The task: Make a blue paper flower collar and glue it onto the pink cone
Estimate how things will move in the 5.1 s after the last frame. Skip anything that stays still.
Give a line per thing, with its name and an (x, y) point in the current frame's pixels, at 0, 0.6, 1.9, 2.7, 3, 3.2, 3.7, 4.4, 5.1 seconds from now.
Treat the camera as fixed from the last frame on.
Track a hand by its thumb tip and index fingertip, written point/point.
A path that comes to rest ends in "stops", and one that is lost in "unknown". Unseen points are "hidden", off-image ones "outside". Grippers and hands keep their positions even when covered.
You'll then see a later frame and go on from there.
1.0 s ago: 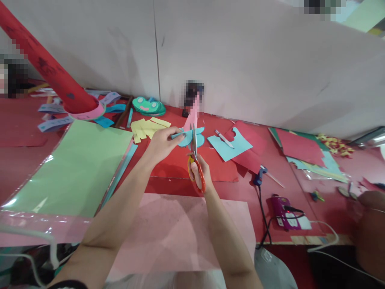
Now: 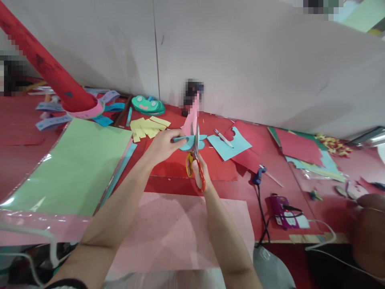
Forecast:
scissors with red and yellow handles: (196, 156) (195, 155) (203, 155) (229, 149) (227, 153) (225, 152) (223, 150) stops
blue paper flower collar: (191, 143) (190, 144) (177, 158) stops
round blue paper cutout: hidden hidden (174, 134) (160, 142) (164, 140) (165, 137) (177, 130) (191, 130) (191, 127)
left hand: (186, 140)/(184, 144) (185, 139)/(183, 143) (173, 132)/(173, 132) (157, 139)/(161, 139) (161, 138)/(165, 137) (163, 137)/(164, 134) (173, 133)/(171, 130) (185, 140)/(187, 131) (188, 132)/(185, 134)
right hand: (192, 160)/(186, 156) (192, 160)/(186, 154) (194, 153)/(196, 153) (224, 155)/(233, 146) (223, 158)/(231, 151) (230, 157)/(229, 154) (180, 132)/(180, 136) (189, 129)/(197, 140) (200, 127)/(200, 137)

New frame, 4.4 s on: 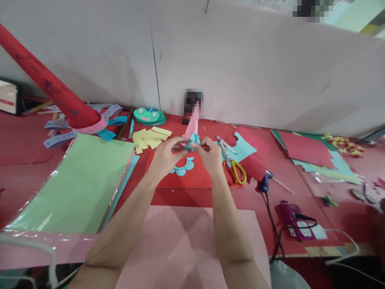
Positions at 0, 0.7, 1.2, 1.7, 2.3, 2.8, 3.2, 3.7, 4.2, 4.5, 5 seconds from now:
blue paper flower collar: (183, 168) (183, 168) (183, 168) (183, 168) (183, 168) (186, 167) (185, 172) (185, 146) (189, 149) (191, 149) (190, 146)
round blue paper cutout: (193, 143) (192, 139) (206, 144) (239, 142) (240, 144) (238, 146) (236, 149) (233, 153) stops
left hand: (188, 151)/(189, 142) (190, 144)/(187, 145) (183, 144)/(184, 138) (178, 143)/(181, 140) (178, 168)/(181, 165) (177, 171)/(182, 168) (175, 172)/(179, 173) (186, 150)/(182, 149) (183, 141)/(188, 144) (189, 148)/(193, 149) (182, 141)/(180, 142)
right hand: (191, 141)/(200, 151) (202, 138)/(203, 147) (216, 135)/(210, 142) (238, 147)/(245, 141) (234, 143)/(241, 135) unknown

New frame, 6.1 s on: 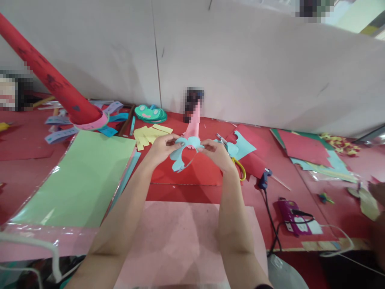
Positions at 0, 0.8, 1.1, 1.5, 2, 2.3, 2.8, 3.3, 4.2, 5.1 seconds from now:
blue paper flower collar: (186, 149) (195, 140) (194, 142) (193, 143) (193, 142) (193, 141) (193, 139) (193, 139) (240, 126) (228, 126)
pink paper cone: (193, 127) (193, 127) (193, 127) (193, 127) (193, 127) (193, 127) (193, 127) (193, 127) (196, 127) (190, 160)
left hand: (184, 143)/(183, 141) (188, 141)/(183, 141) (186, 140)/(181, 140) (189, 145)/(182, 141) (185, 140)/(180, 138) (184, 137)/(180, 138) (183, 141)/(181, 139) (182, 136)/(179, 143) (200, 129)/(193, 113) (193, 170)/(193, 152)
right hand: (197, 148)/(199, 147) (208, 136)/(209, 140) (204, 140)/(206, 143) (203, 140)/(205, 144) (204, 139)/(206, 144) (206, 138)/(204, 142) (206, 137)/(204, 140) (207, 137)/(204, 140) (260, 129)/(249, 134) (251, 131)/(227, 126)

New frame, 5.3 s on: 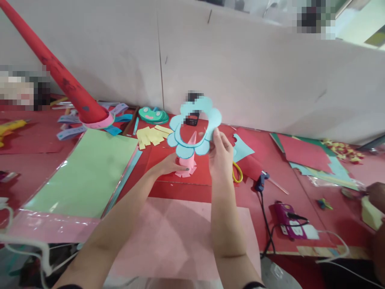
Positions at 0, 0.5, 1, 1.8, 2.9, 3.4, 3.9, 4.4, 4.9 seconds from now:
blue paper flower collar: (194, 128) (186, 158) (186, 161) (184, 165) (186, 168) (186, 167) (188, 169) (184, 170) (184, 171)
pink paper cone: (188, 158) (189, 150) (189, 150) (190, 151) (188, 152) (188, 152) (189, 152) (189, 155) (186, 156)
left hand: (190, 169)/(192, 157) (179, 165)/(184, 156) (175, 149)/(173, 142) (181, 162)/(184, 151) (187, 168)/(183, 150) (183, 172)/(180, 151) (188, 166)/(183, 146) (184, 169)/(184, 150) (184, 170)/(186, 152)
right hand: (216, 130)/(204, 134) (203, 152)/(203, 157) (198, 136)/(196, 135) (186, 166)/(184, 155) (192, 164)/(194, 153) (191, 169)/(194, 157) (195, 170)/(193, 157) (193, 170)/(193, 157) (185, 171)/(187, 156)

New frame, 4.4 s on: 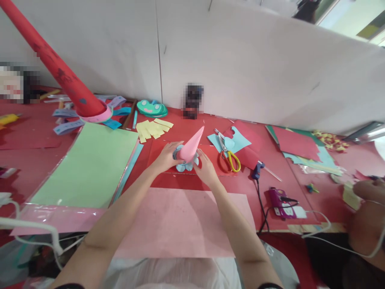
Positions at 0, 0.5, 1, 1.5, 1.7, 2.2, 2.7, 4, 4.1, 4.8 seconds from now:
blue paper flower collar: (186, 161) (186, 163) (185, 163) (184, 162) (184, 163) (185, 160) (188, 158) (188, 159) (187, 159) (185, 150)
pink paper cone: (191, 147) (189, 148) (189, 148) (189, 149) (189, 149) (190, 147) (190, 147) (193, 147) (192, 149) (193, 156)
left hand: (185, 160)/(185, 142) (185, 162)/(187, 145) (182, 163)/(185, 145) (182, 163)/(184, 145) (182, 163)/(184, 146) (175, 160)/(175, 143) (181, 160)/(178, 156) (175, 153)/(175, 153) (175, 152)/(176, 153) (177, 152)/(176, 150)
right hand: (194, 161)/(194, 149) (186, 163)/(188, 149) (186, 163)/(188, 151) (187, 161)/(188, 151) (187, 161)/(188, 151) (190, 162)/(193, 147) (200, 154)/(197, 148) (186, 153)/(195, 140) (185, 153)/(191, 141) (185, 158)/(190, 148)

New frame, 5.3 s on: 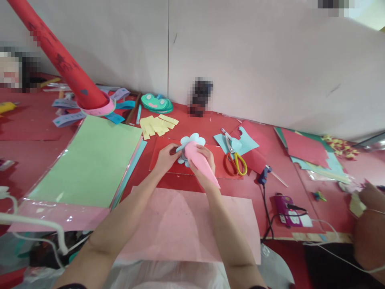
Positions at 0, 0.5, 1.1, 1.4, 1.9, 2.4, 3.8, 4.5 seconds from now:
blue paper flower collar: (190, 149) (190, 148) (189, 147) (187, 147) (188, 147) (185, 141) (187, 140) (218, 137)
pink paper cone: (200, 161) (198, 166) (193, 170) (190, 174) (189, 174) (193, 162) (189, 137) (189, 134)
left hand: (182, 151)/(181, 150) (181, 150)/(180, 149) (181, 147)/(180, 148) (182, 147)/(181, 146) (181, 148)/(180, 149) (175, 143)/(173, 144) (179, 135)/(177, 137) (187, 146)/(190, 154)
right hand: (190, 160)/(197, 150) (188, 162)/(194, 153) (183, 164)/(189, 155) (182, 167)/(185, 157) (182, 166)/(184, 156) (186, 160)/(196, 144) (204, 137)/(201, 142) (234, 131)/(225, 132)

